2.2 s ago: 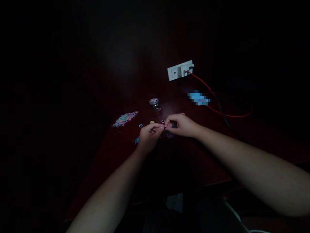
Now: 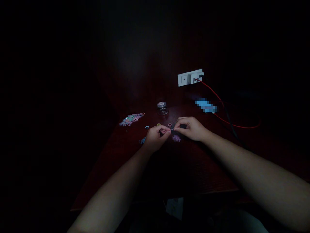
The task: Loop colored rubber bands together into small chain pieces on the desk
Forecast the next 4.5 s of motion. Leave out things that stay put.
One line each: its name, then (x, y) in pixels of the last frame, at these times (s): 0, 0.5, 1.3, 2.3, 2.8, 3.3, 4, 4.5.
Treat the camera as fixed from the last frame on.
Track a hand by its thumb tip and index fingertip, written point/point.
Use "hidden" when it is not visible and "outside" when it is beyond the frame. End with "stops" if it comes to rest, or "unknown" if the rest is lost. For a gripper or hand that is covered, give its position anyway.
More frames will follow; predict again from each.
left hand: (170, 132)/(170, 132) (169, 131)/(169, 132) (170, 132)/(170, 131) (170, 132)/(170, 132) (169, 135)/(170, 136) (169, 138)/(170, 139) (169, 139)/(170, 139) (168, 136)/(172, 135)

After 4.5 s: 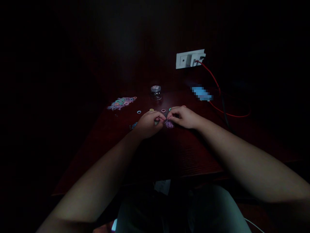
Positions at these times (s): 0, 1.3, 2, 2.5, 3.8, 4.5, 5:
small blue loop piece: hidden hidden hidden hidden hidden (108, 111) (159, 108)
left hand: (161, 122)/(165, 121) (162, 126)/(166, 126) (163, 128)/(168, 127) (164, 127)/(168, 127) (116, 117)/(114, 115) (113, 114)/(114, 116) (158, 108)/(158, 107)
right hand: (169, 119)/(167, 121) (176, 118)/(173, 120) (178, 123)/(175, 125) (179, 119)/(174, 122) (178, 107)/(177, 109) (178, 106)/(177, 108) (169, 110)/(166, 101)

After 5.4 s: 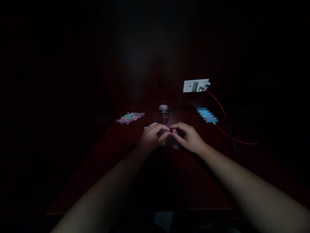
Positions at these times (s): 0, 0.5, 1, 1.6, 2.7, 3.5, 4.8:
right hand: (173, 133)/(170, 130) (174, 132)/(172, 133) (174, 133)/(173, 135) (172, 136)/(171, 137) (173, 135)/(174, 136) (173, 136)/(176, 136) (174, 135)/(176, 136)

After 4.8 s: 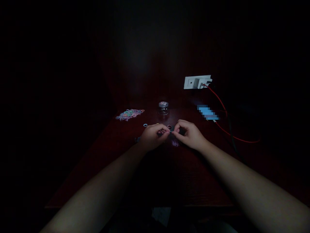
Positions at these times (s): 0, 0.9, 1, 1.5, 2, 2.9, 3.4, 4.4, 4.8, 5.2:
small blue loop piece: (171, 132) (170, 132) (170, 132) (170, 133) (170, 133) (170, 132) (171, 132) (170, 132) (168, 133) (138, 135)
left hand: (168, 133)/(169, 133) (167, 132)/(168, 131) (168, 132)/(169, 131) (168, 134)/(168, 134) (169, 134)/(169, 134) (168, 132)/(167, 132) (169, 133)/(168, 133) (168, 133)/(167, 133) (165, 130)/(164, 132) (137, 133)/(137, 134)

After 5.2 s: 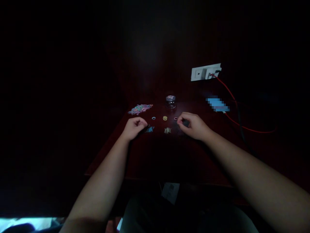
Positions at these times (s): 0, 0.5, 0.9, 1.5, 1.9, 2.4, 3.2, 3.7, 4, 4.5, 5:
left hand: (147, 124)/(146, 126) (146, 128)/(147, 128) (144, 125)/(146, 124) (155, 129)/(151, 126) (154, 127)/(150, 127) (144, 121)/(140, 118) (142, 116)/(138, 115) (135, 117)/(135, 116) (135, 116)/(135, 115) (135, 115)/(136, 113) unknown
right hand: (180, 124)/(180, 125) (181, 122)/(180, 123) (182, 123)/(180, 123) (181, 123)/(179, 123) (180, 123)/(178, 124) (180, 123)/(178, 124) (184, 120)/(183, 121) (185, 119)/(183, 120) (185, 120)/(183, 120) (184, 120)/(183, 121) (186, 118)/(185, 119)

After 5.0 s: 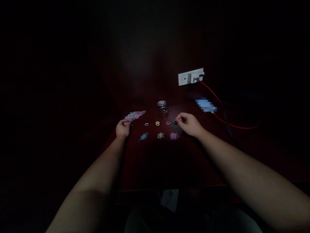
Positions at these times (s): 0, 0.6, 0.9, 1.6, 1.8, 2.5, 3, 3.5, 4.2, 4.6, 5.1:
small purple loop piece: hidden (128, 121) (128, 121) (181, 128) (181, 128) (175, 133) (173, 128) stops
right hand: (177, 121)/(177, 122) (179, 119)/(179, 120) (179, 119)/(179, 119) (201, 106)/(199, 106) (198, 107)/(197, 106) (199, 107)/(197, 106) (173, 132)/(171, 127) (172, 130)/(174, 129) stops

